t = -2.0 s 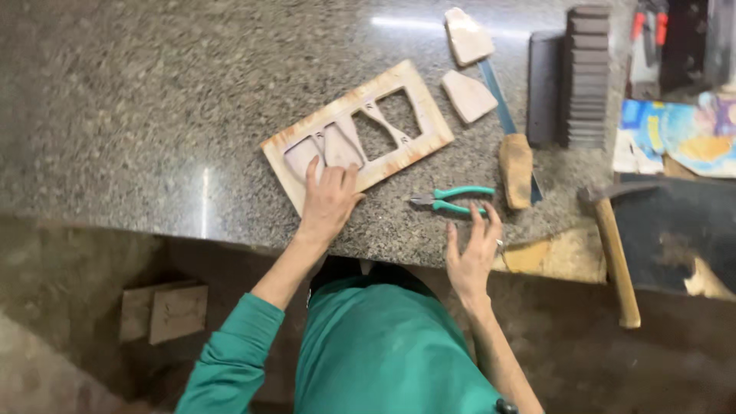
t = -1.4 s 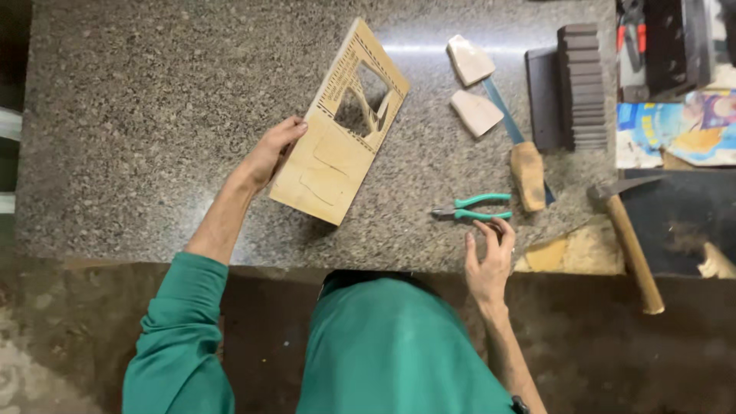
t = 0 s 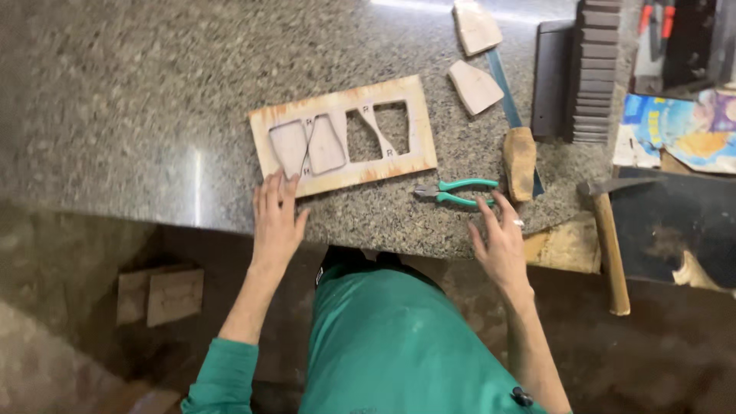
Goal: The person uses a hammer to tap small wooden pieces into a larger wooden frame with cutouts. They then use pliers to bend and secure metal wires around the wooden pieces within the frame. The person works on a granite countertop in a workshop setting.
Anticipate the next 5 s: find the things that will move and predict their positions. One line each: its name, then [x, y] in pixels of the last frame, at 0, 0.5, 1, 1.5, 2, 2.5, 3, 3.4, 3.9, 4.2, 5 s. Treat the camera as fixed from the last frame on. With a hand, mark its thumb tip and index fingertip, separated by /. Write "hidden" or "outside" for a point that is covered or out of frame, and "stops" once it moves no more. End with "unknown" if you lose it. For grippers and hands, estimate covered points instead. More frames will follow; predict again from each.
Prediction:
plywood frame with cutouts: [343, 137] [349, 142] [352, 135] [354, 130] [378, 126] [375, 125] [380, 124] [377, 127] stops
green-handled pliers: [454, 193] [457, 194] [456, 195] [457, 171] [472, 163] [463, 149] [413, 101] [409, 106] [402, 102] [400, 101] [392, 89]
left hand: [309, 210]/[295, 173] [309, 205]/[297, 176] [313, 197]/[300, 173] [321, 197]/[307, 172] [372, 237]/[372, 200] [357, 147]/[346, 125] [363, 149]/[355, 130] [369, 148]/[360, 132] [384, 150]/[370, 142] stops
right hand: [472, 225]/[482, 199] [470, 210]/[477, 175] [463, 218]/[487, 193] [457, 179]/[494, 158] [473, 166]/[509, 148] [481, 146]/[492, 126] [441, 116]/[451, 95] [449, 122]/[454, 104] [436, 118]/[440, 102] [431, 118]/[436, 101] [422, 99]/[417, 92]

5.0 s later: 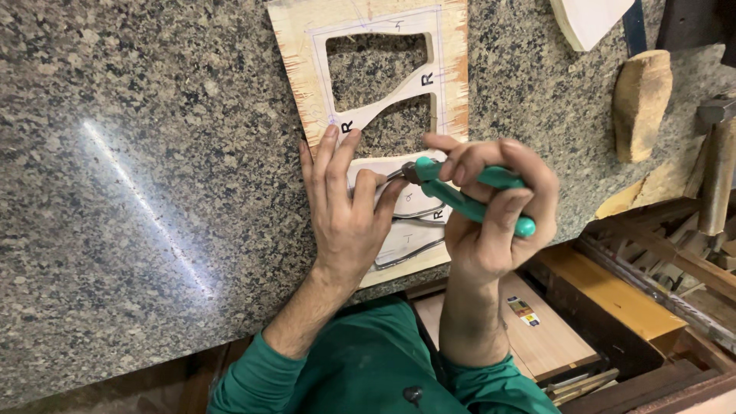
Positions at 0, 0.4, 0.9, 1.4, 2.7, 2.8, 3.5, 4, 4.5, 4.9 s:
plywood frame with cutouts: [385, 149] [387, 152] [389, 164] [394, 152] stops
green-handled pliers: [452, 187] [448, 181] [450, 132] [522, 196] [485, 191] [486, 191] [483, 193] [506, 181] [484, 193] [482, 193]
left hand: [404, 180]/[375, 184] [406, 182]/[377, 184] [407, 189]/[375, 186] [406, 185]/[383, 185] [404, 185]/[399, 166] stops
right hand: [528, 200]/[501, 158] [490, 119]/[468, 157] [493, 28]/[456, 70] [610, 192]/[588, 122] [566, 204]/[533, 151] [566, 202]/[541, 144] [569, 222]/[514, 179] [603, 185]/[610, 116] [561, 200]/[526, 150] [558, 199]/[526, 137]

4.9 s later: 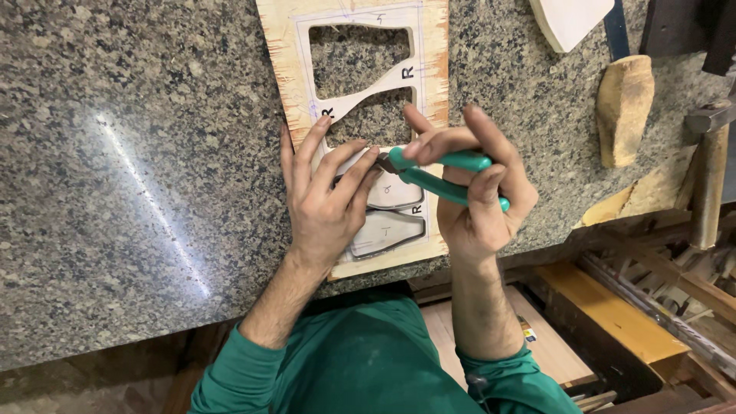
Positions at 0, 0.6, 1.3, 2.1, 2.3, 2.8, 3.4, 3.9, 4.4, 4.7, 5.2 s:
green-handled pliers: [432, 173] [419, 181] [482, 191] [457, 163] [454, 158] [446, 152] [446, 155] [481, 133] [470, 152] [460, 144] [454, 141]
left hand: [377, 173]/[374, 152] [375, 170]/[376, 149] [375, 169]/[369, 148] [391, 164]/[382, 150] [389, 165]/[381, 150] [388, 166]/[380, 151] [392, 164]/[384, 150] [387, 166]/[378, 155] [389, 161]/[380, 149] stops
right hand: [503, 179]/[473, 119] [508, 235]/[452, 198] [552, 207]/[549, 161] [544, 179]/[513, 145] [539, 173]/[510, 139] [530, 159]/[498, 129] [535, 124]/[482, 146] [589, 57]/[532, 64] [578, 135]/[540, 91] [550, 139]/[511, 97] [541, 135]/[503, 97]

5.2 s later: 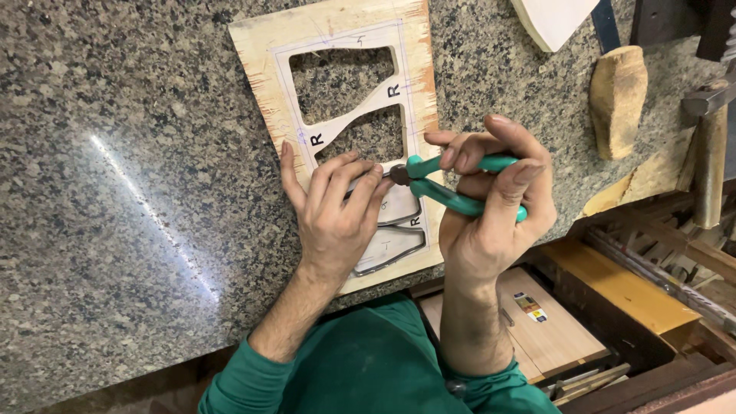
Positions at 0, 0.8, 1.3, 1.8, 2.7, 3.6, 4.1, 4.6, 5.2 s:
green-handled pliers: [445, 181] [431, 128] [472, 185] [445, 182] [445, 177] [443, 175] [436, 158] [519, 177] [465, 182]
right hand: [530, 175]/[490, 134] [498, 25]/[464, 63] [567, 165]/[525, 121] [530, 170]/[486, 136] [533, 165]/[485, 139] [530, 165]/[481, 143] [515, 71]/[468, 119] [647, 130]/[578, 143] [564, 183]/[575, 122]

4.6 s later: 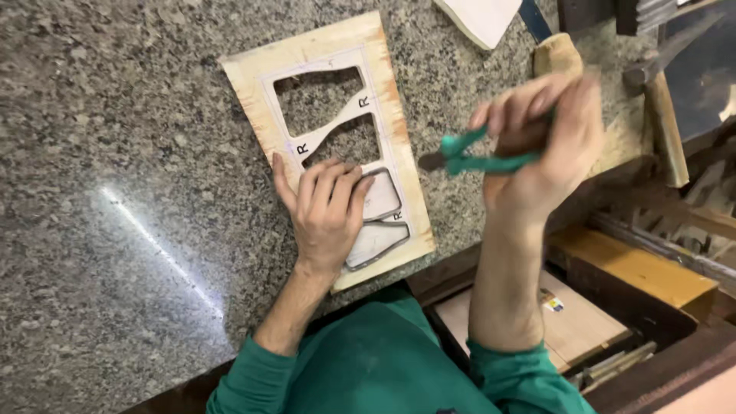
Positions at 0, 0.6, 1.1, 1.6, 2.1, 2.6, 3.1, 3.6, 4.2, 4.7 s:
green-handled pliers: [474, 152] [432, 164] [420, 154] [416, 154] [414, 152] [411, 148] [403, 137] [442, 127] [426, 149] [424, 151]
left hand: [367, 181]/[359, 176] [367, 178]/[358, 170] [371, 175]/[362, 167] [369, 178]/[361, 168] [369, 177]/[361, 167] [369, 177]/[362, 168] [366, 177]/[358, 170] [364, 179]/[358, 172] [367, 177]/[363, 163] [367, 176]/[362, 159]
right hand: [562, 95]/[517, 116] [509, 150]/[514, 100] [487, 139]/[492, 93] [479, 140]/[483, 95] [474, 139]/[484, 92] [471, 129]/[452, 109] [447, 61]/[432, 96] [514, 76]/[495, 42] [493, 128]/[494, 84] [489, 141]/[489, 89]

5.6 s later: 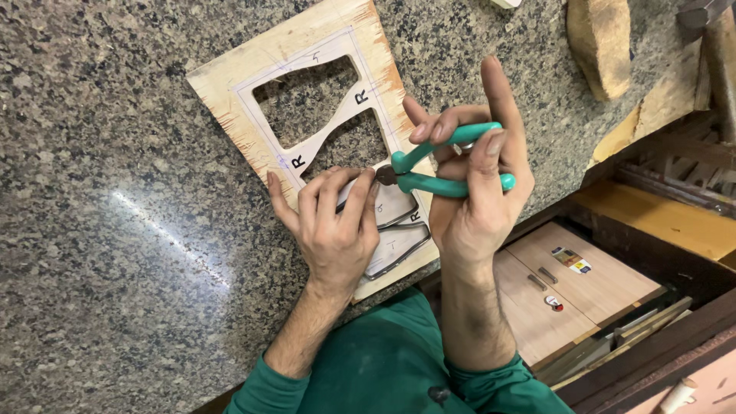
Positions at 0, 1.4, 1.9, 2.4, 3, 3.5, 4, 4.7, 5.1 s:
green-handled pliers: [430, 166] [421, 164] [420, 165] [418, 164] [435, 132] [464, 173] [444, 172] [447, 183] [469, 176]
right hand: [502, 141]/[489, 76] [485, 139]/[456, 101] [481, 139]/[455, 98] [478, 89]/[447, 129] [492, 31]/[463, 63] [538, 151]/[541, 77] [505, 161]/[484, 107] [523, 188]/[470, 170] [575, 167]/[542, 127]

